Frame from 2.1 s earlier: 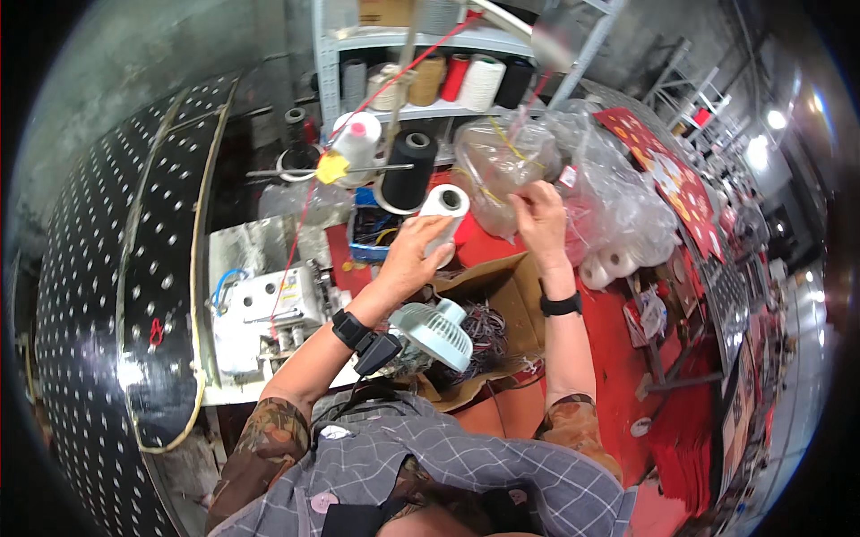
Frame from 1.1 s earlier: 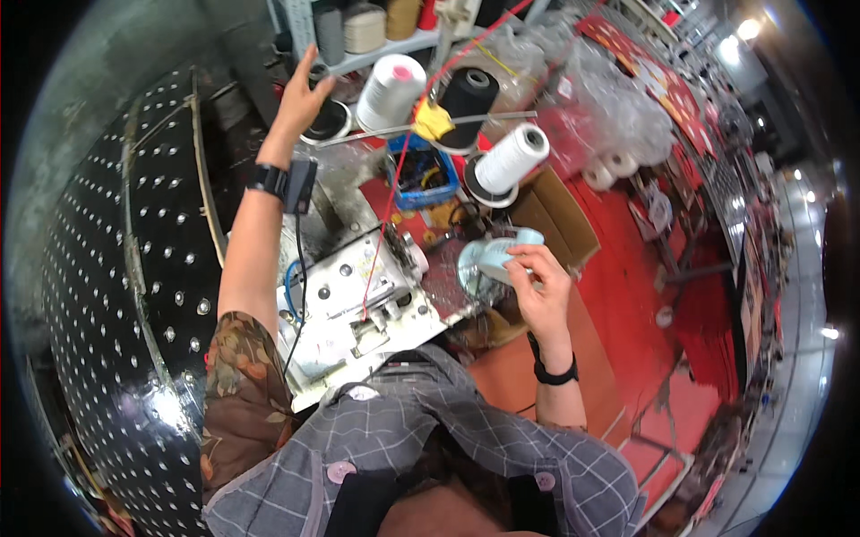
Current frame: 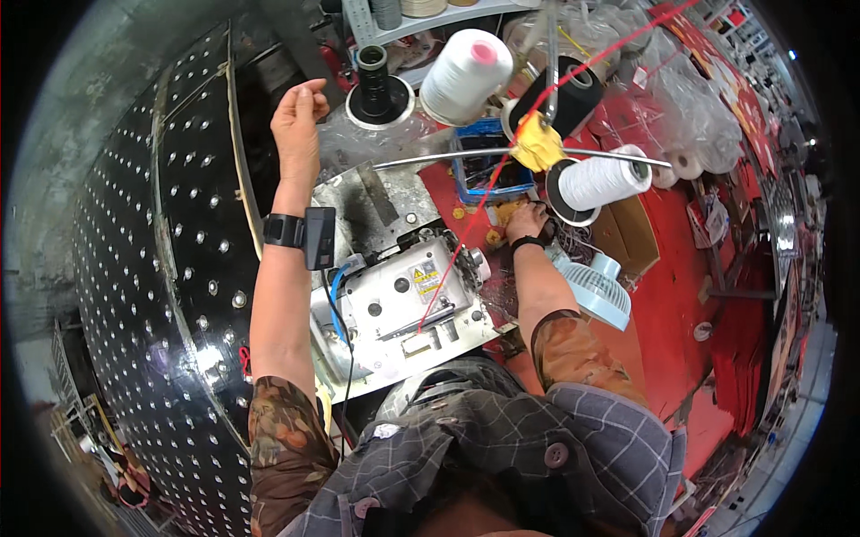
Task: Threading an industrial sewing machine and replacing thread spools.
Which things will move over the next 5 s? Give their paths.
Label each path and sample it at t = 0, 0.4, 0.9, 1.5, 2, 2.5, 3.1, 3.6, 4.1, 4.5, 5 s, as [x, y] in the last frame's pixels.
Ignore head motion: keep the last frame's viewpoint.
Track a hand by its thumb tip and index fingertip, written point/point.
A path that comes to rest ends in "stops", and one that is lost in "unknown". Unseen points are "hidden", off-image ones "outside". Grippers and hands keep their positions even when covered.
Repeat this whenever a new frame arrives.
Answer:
slim black thread spool: [375, 79] [375, 79] [348, 47] [340, 105] [350, 102] [357, 97] [438, 121] [450, 156] [459, 185] stops
large white thread cone with pink core: [465, 75] [465, 75] [465, 75] [465, 75] [465, 75] [465, 75] [465, 75] [465, 75] [461, 76] [464, 76] [451, 50]
large black scissors: [505, 227] [498, 223] [483, 226] [408, 181] [406, 175] [411, 176] [452, 214] stops
left hand: [308, 88]/[323, 83] [349, 81]/[335, 62] [343, 23]/[336, 21] [317, 80]/[318, 89] [329, 77]/[326, 88] [337, 71]/[332, 80] [428, 106]/[424, 93] [440, 119]/[440, 120] [413, 84]/[411, 70] [430, 65]/[429, 63] [371, 50]/[376, 50]
right hand: [519, 214]/[528, 206] [518, 218]/[519, 217] [496, 230]/[502, 233] [410, 209]/[419, 198] [391, 183]/[400, 197] [398, 179]/[410, 202] [458, 230]/[473, 219] [480, 146]/[488, 130] [456, 82]/[489, 52] [461, 84]/[487, 59] [455, 69]/[470, 37]

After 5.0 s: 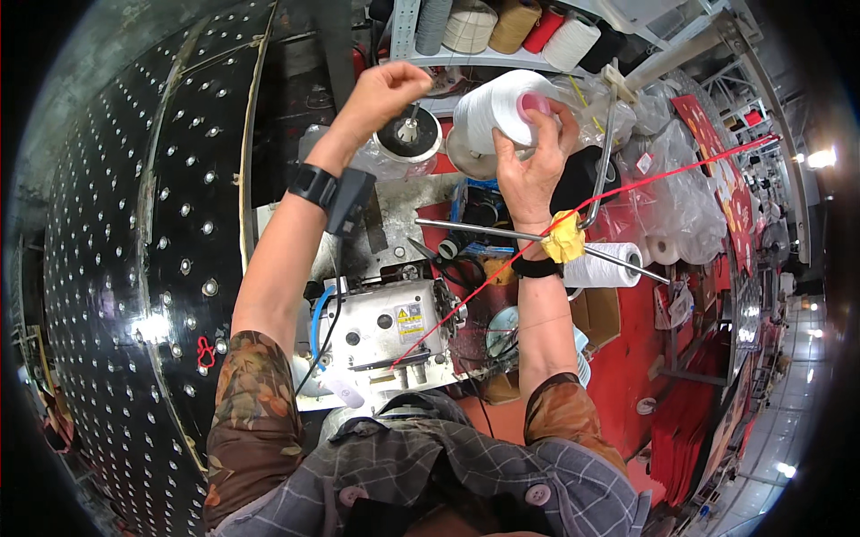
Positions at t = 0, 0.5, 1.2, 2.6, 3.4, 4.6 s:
large white thread cone with pink core: [505, 114] [496, 88] [411, 106] [393, 124] stops
left hand: [426, 83]/[428, 85] [449, 100]/[439, 89] [361, 113]/[361, 119] [378, 101]/[383, 84] [350, 134]/[355, 126] [306, 173]/[330, 159]
right hand: [502, 132]/[529, 109] [495, 117]/[527, 88] [421, 104]/[429, 73] [505, 306]/[511, 300] [374, 115]/[376, 106] [339, 170]/[354, 162]

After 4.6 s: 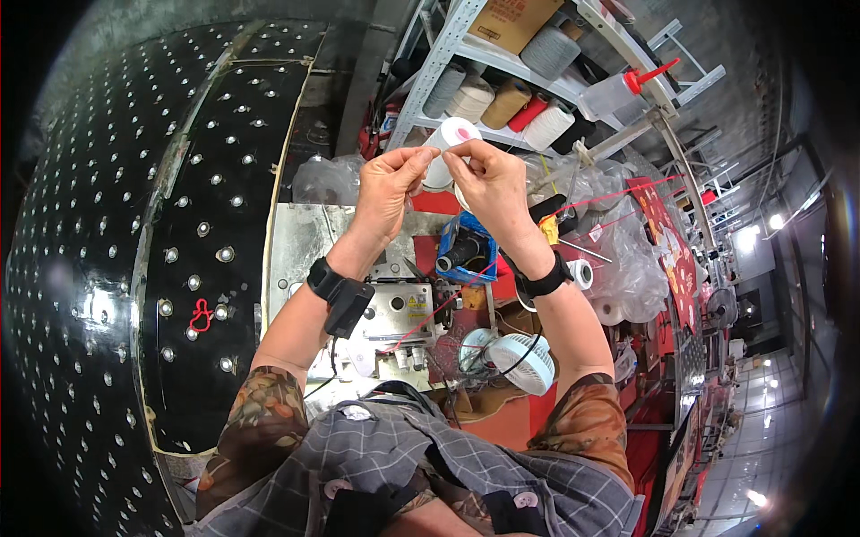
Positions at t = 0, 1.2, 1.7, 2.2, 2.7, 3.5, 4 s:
left hand: [425, 153]/[435, 152] [435, 164]/[440, 164] [446, 185]/[448, 182] [452, 200]/[450, 190] [448, 200]/[447, 194] [440, 176]/[443, 180] [449, 187]/[453, 184]
right hand: [449, 156]/[454, 156] [460, 183]/[463, 180] [467, 186]/[467, 179] [468, 189]/[471, 189] [466, 190]/[469, 186] [459, 187]/[467, 192] [460, 182]/[467, 200]

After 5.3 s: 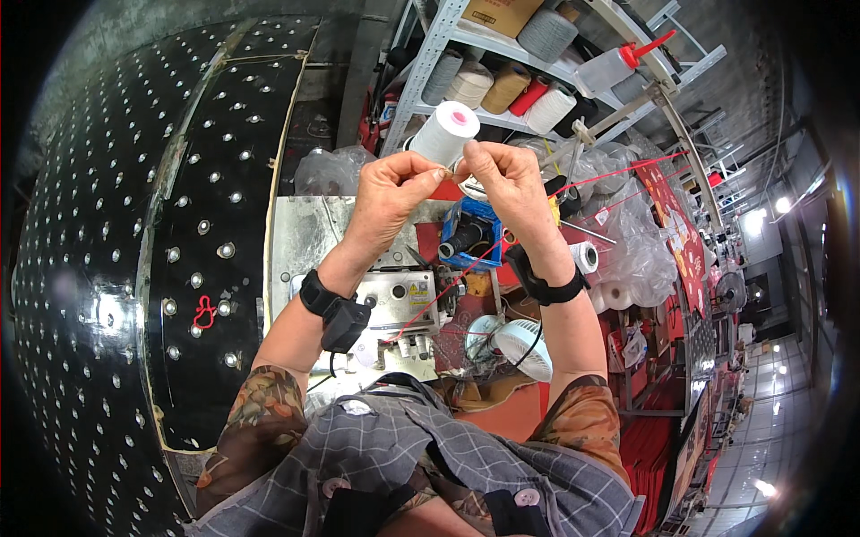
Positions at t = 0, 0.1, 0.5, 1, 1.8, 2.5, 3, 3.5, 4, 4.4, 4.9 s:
left hand: [439, 174]/[445, 176] [440, 173]/[446, 176] [442, 176]/[447, 181] [456, 193]/[468, 195] [456, 177]/[466, 181] [454, 176]/[463, 181] [437, 164]/[444, 165] [451, 176]/[456, 174] [445, 173]/[447, 177] [468, 190]/[470, 194] [416, 173]/[423, 178]
right hand: [465, 152]/[465, 173] [461, 156]/[464, 179] [484, 140]/[472, 162] [474, 139]/[479, 167] [471, 135]/[474, 161] [488, 130]/[490, 156] [497, 138]/[490, 152] [462, 160]/[464, 163] [463, 180]/[470, 174] [511, 197]/[511, 188] [498, 307]/[497, 307]

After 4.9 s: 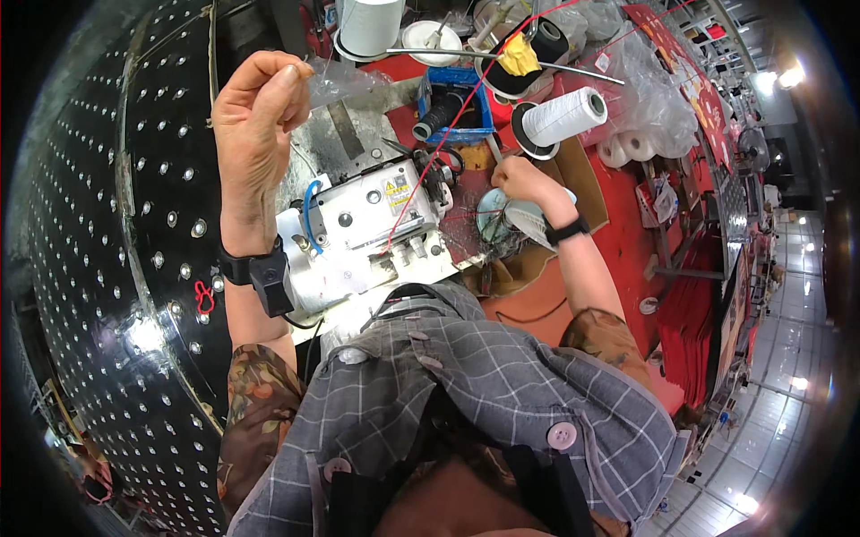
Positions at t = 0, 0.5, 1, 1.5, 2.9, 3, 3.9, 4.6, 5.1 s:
large black scissors: [421, 154] [421, 154] [444, 161] [468, 169] [455, 201] [456, 200] [454, 195] [489, 271] [469, 148]
left hand: [291, 69]/[306, 70] [299, 94]/[306, 100] [334, 93]/[335, 106] [350, 83]/[354, 92] [372, 140]/[376, 135] [378, 143]/[382, 136] [380, 140]/[384, 137] [307, 119]/[312, 119] [295, 133]/[297, 125]
right hand: [500, 181]/[499, 182] [440, 168]/[440, 166] [447, 155]/[456, 145] [472, 189]/[484, 185] [443, 245]/[480, 192] [446, 245]/[483, 193] [444, 237]/[481, 195] [469, 290]/[480, 287] [460, 172]/[471, 171]

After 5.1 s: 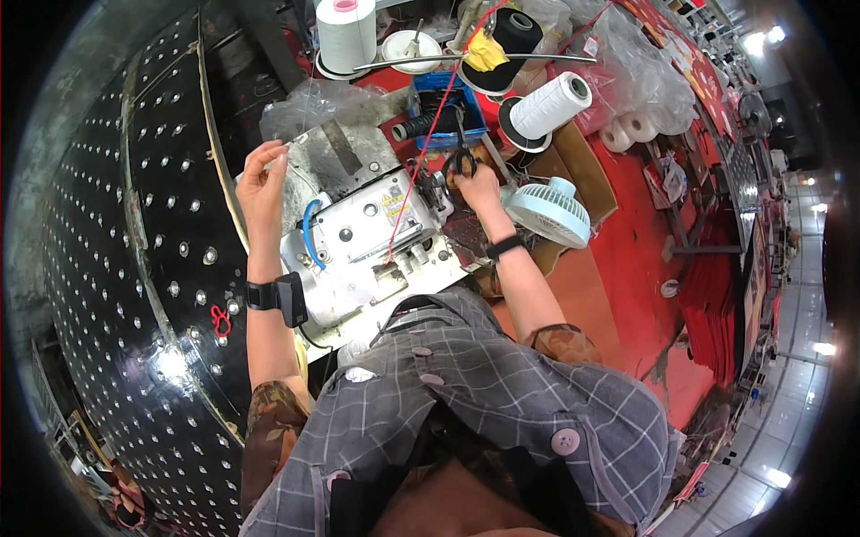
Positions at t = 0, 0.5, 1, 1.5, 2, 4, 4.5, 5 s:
large black scissors: [461, 150] [465, 141] [470, 132] hidden hidden hidden hidden hidden
wooden stool: hidden hidden hidden hidden [395, 438] [416, 463] [444, 393] hidden
left hand: [285, 157]/[287, 150] [236, 255]/[234, 245] [268, 269]/[268, 263] [262, 273]/[241, 256] [261, 247]/[247, 225] [276, 324]/[263, 304] [289, 340]/[266, 315] [295, 339]/[267, 315]
right hand: [457, 176]/[469, 173] [472, 113]/[477, 113] [462, 187]/[463, 170] [483, 386]/[485, 383] [410, 441]/[411, 438] [438, 445]/[441, 439] [431, 381]/[433, 374] [449, 352]/[454, 341]

